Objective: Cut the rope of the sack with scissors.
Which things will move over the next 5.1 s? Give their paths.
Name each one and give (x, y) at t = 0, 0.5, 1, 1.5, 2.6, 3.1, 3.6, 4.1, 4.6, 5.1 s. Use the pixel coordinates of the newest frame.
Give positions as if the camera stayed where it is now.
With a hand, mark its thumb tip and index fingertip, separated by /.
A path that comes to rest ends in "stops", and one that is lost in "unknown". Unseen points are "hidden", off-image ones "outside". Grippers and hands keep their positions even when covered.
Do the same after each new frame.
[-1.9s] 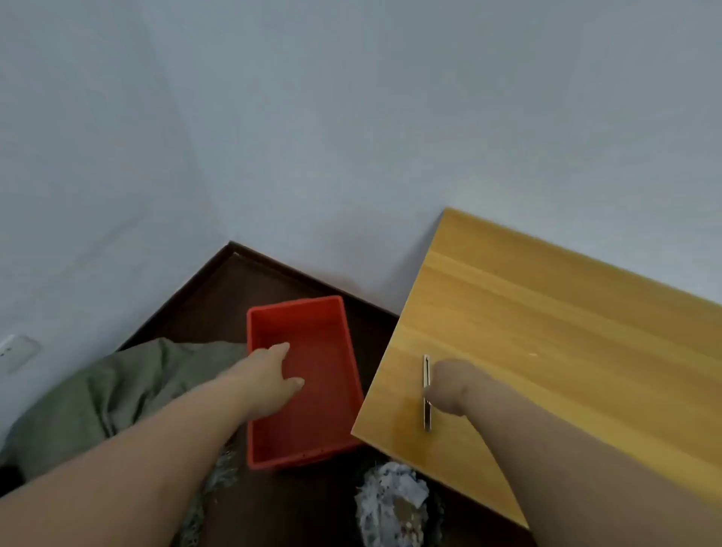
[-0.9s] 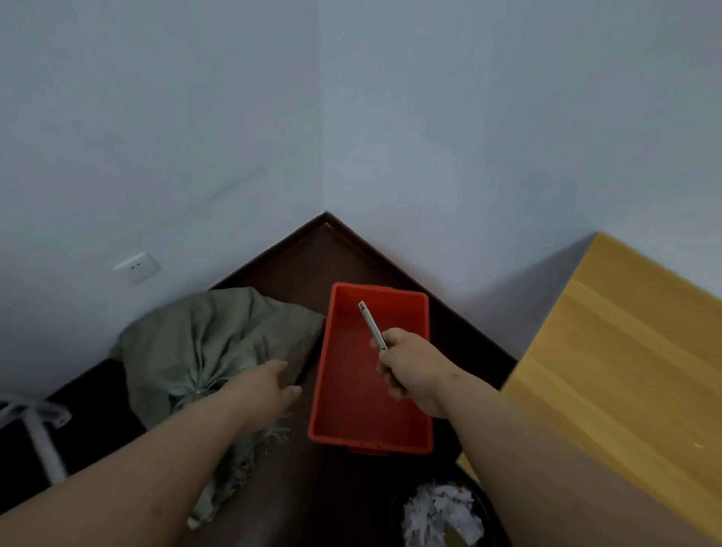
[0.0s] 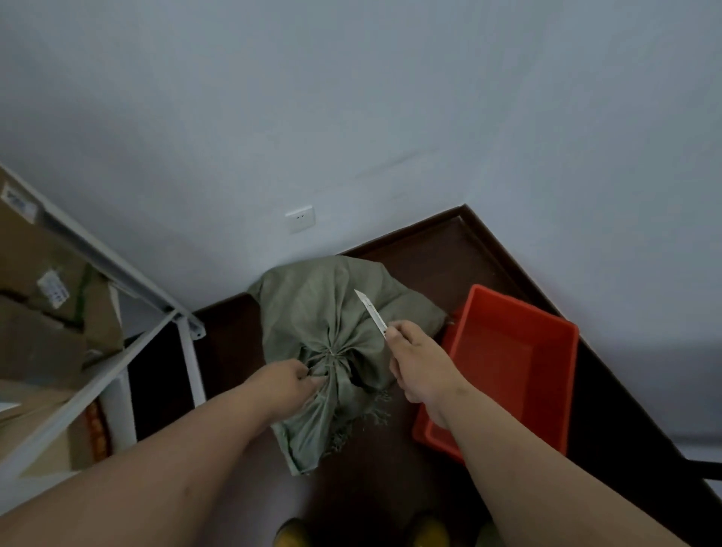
silver utility knife: (378, 320) (377, 351) (353, 345) (346, 340) (341, 338) stops
thin white sack tie: (333, 355) (333, 355) (333, 355) (333, 359) (330, 335) (327, 330) stops
left hand: (322, 375)/(308, 372) (326, 380)/(318, 375) (325, 344)/(325, 341) (331, 354)/(328, 358) (327, 332)/(324, 337) (324, 327)/(319, 334) stops
right hand: (389, 329)/(378, 340) (383, 359)/(378, 360) (352, 349)/(349, 352) (343, 345)/(341, 348) (346, 346)/(342, 348) (349, 348)/(346, 350) (348, 347)/(346, 349) stops

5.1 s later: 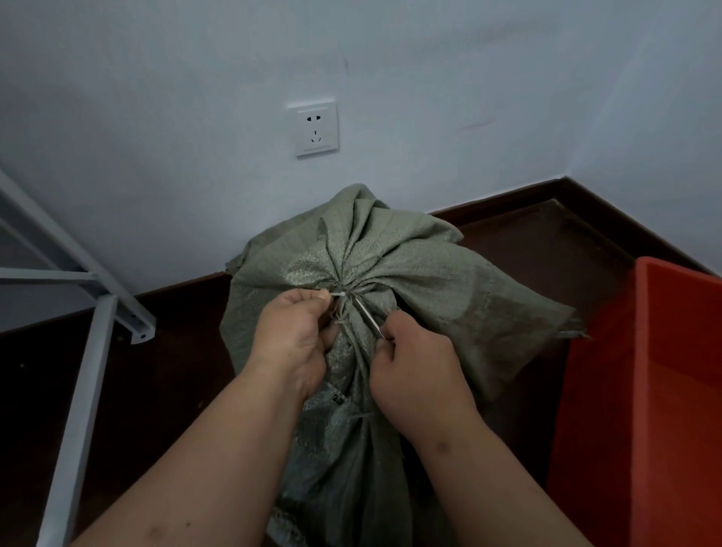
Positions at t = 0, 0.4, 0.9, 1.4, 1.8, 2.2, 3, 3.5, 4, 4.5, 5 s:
silver utility knife: (372, 321) (376, 317) (377, 323) (384, 318) (378, 320) (373, 323) (383, 312) (395, 307) (384, 300) (384, 300) (377, 309)
thin white sack tie: (340, 294) (349, 294) (350, 299) (359, 299) (350, 298) (344, 299) (355, 293) (346, 285) (362, 292) (358, 285) (339, 288)
left hand: (329, 293)/(327, 297) (342, 294)/(343, 298) (342, 292)/(343, 298) (354, 302)/(353, 304) (341, 295)/(340, 299) (337, 296)/(335, 302) (348, 295)/(348, 299) (335, 284)/(334, 289) (355, 289)/(356, 300) (356, 276)/(358, 292) (322, 279)/(324, 289)
right hand: (380, 334)/(384, 344) (385, 331)/(387, 341) (384, 336)/(388, 348) (390, 333)/(393, 342) (387, 334)/(391, 345) (384, 337)/(393, 349) (394, 325)/(399, 334) (411, 321)/(406, 329) (395, 310)/(398, 316) (396, 311)/(399, 319) (395, 318)/(393, 329)

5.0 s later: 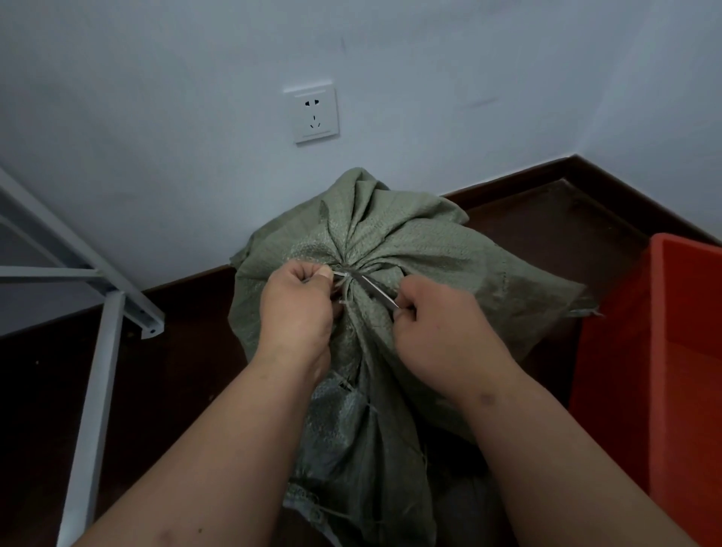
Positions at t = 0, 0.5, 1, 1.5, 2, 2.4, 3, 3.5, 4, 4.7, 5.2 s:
silver utility knife: (382, 293) (385, 272) (374, 292) (363, 294) (364, 298) (374, 291) (379, 316) (368, 302) (367, 287) (372, 287) (369, 308)
green woven sack: (365, 295) (364, 297) (364, 301) (357, 301) (354, 302) (366, 301) (352, 313) (352, 309) stops
thin white sack tie: (343, 274) (346, 274) (345, 280) (334, 276) (330, 280) (350, 282) (316, 291) (330, 285) (332, 275) (333, 275) (326, 277)
left hand: (325, 266)/(327, 276) (327, 262)/(332, 273) (326, 269)/(331, 280) (313, 258)/(320, 272) (312, 269)/(319, 277) (335, 265)/(341, 275) (293, 270)/(300, 281) (309, 267)/(322, 277) (317, 266)/(329, 277) (316, 271)/(326, 276) (304, 268)/(315, 275)
right hand: (401, 302)/(399, 314) (392, 286)/(397, 297) (388, 305)/(390, 307) (374, 310)/(377, 312) (375, 313)/(375, 317) (390, 305)/(387, 309) (393, 320)/(388, 329) (388, 309)/(378, 316) (386, 298)/(380, 299) (390, 295)/(385, 297) (396, 315)/(383, 323)

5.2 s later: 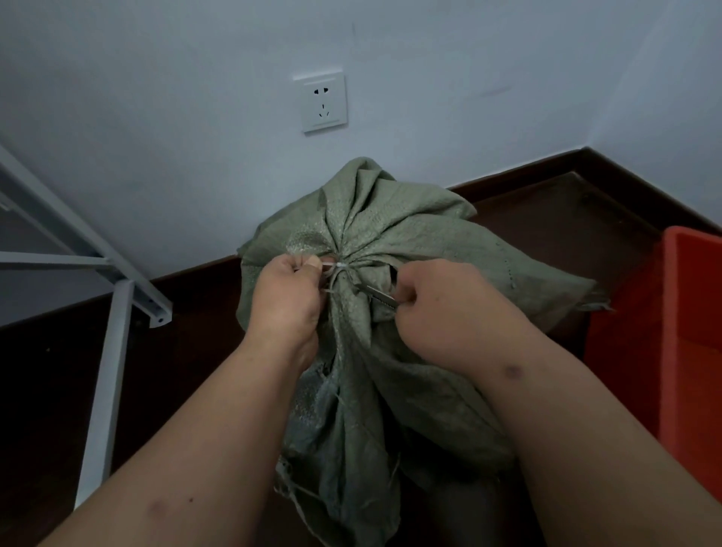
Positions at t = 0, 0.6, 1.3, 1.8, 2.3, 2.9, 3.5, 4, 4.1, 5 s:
silver utility knife: (381, 295) (381, 285) (382, 281) (385, 278) (381, 271) (375, 266) (374, 276) (383, 276) (383, 275) (461, 208)
green woven sack: (361, 293) (362, 290) (364, 290) (362, 289) (364, 287) (363, 286) (360, 296) (364, 297) (364, 294) (381, 315)
thin white sack tie: (336, 265) (343, 261) (344, 257) (343, 256) (346, 252) (352, 248) (338, 261) (348, 261) (346, 261) (291, 147)
left hand: (315, 256)/(325, 263) (323, 256)/(334, 258) (326, 251)/(332, 256) (321, 248)/(329, 253) (327, 242)/(336, 254) (331, 242)/(337, 255) (324, 249)/(331, 260) (327, 247)/(329, 260) (324, 249)/(326, 263) (276, 106)/(265, 129)
right hand: (408, 303)/(395, 310) (400, 291)/(395, 297) (394, 280)/(398, 289) (396, 281)/(403, 293) (389, 273)/(401, 280) (383, 283)/(387, 286) (387, 289)/(391, 296) (391, 282)/(396, 291) (391, 277)/(398, 291) (462, 231)/(460, 241)

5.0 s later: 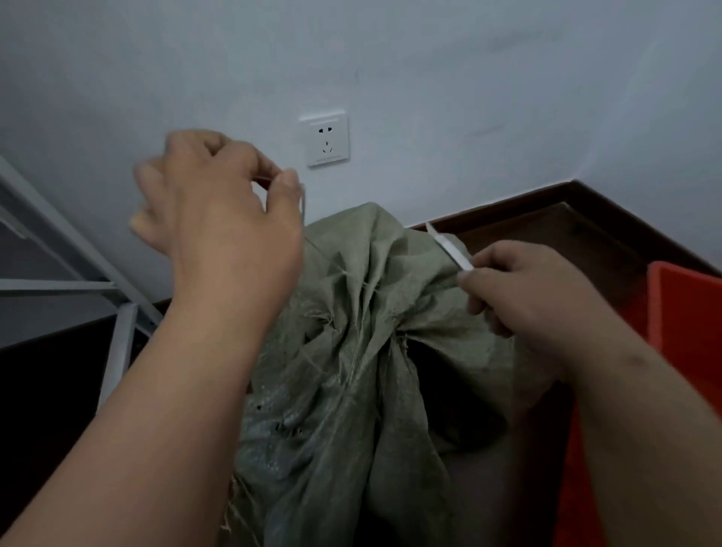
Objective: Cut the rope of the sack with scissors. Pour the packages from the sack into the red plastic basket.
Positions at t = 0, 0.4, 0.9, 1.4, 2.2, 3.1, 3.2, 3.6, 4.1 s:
silver utility knife: (455, 253) (442, 226) (490, 223) (639, 191) hidden hidden hidden hidden hidden
thin white sack tie: (302, 201) (396, 267) (433, 236) (559, 190) hidden hidden hidden hidden hidden
left hand: (290, 166)/(280, 186) (391, 243)/(392, 259) (410, 245)/(415, 247) (402, 303)/(400, 295) unknown
right hand: (455, 273)/(454, 282) (402, 248)/(401, 253) (447, 223)/(452, 234) (584, 197)/(588, 199) unknown

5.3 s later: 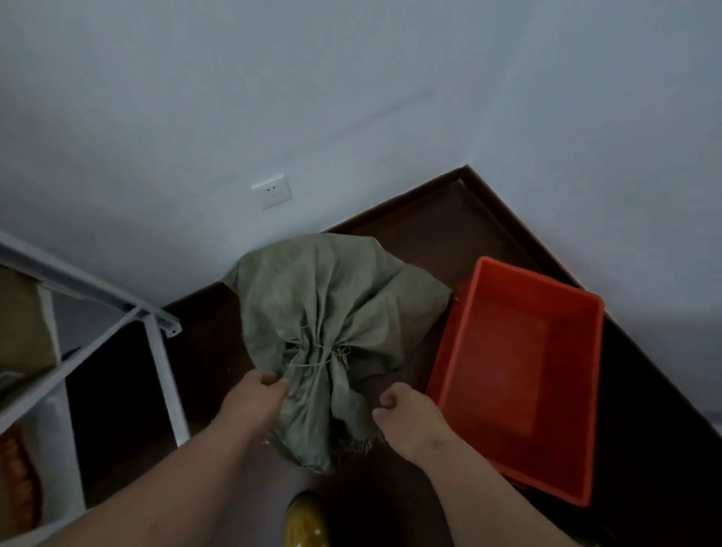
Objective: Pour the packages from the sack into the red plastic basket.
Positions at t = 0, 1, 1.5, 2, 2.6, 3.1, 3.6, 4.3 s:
green woven sack: (325, 327) (323, 309) (330, 308) (317, 284) (485, 231) (583, 250) (646, 307) (626, 323)
left hand: (296, 376)/(283, 380) (313, 319)/(292, 307) (291, 281)/(291, 293) (274, 262)/(265, 216) (454, 114)/(456, 116) outside/(720, 68) outside (642, 272)/(619, 299)
right hand: (377, 407)/(380, 404) (328, 285)/(353, 304) (339, 294)/(332, 295) (384, 211)/(372, 212) (617, 204)/(598, 194) (646, 260)/(678, 254) (712, 220)/(718, 149) outside

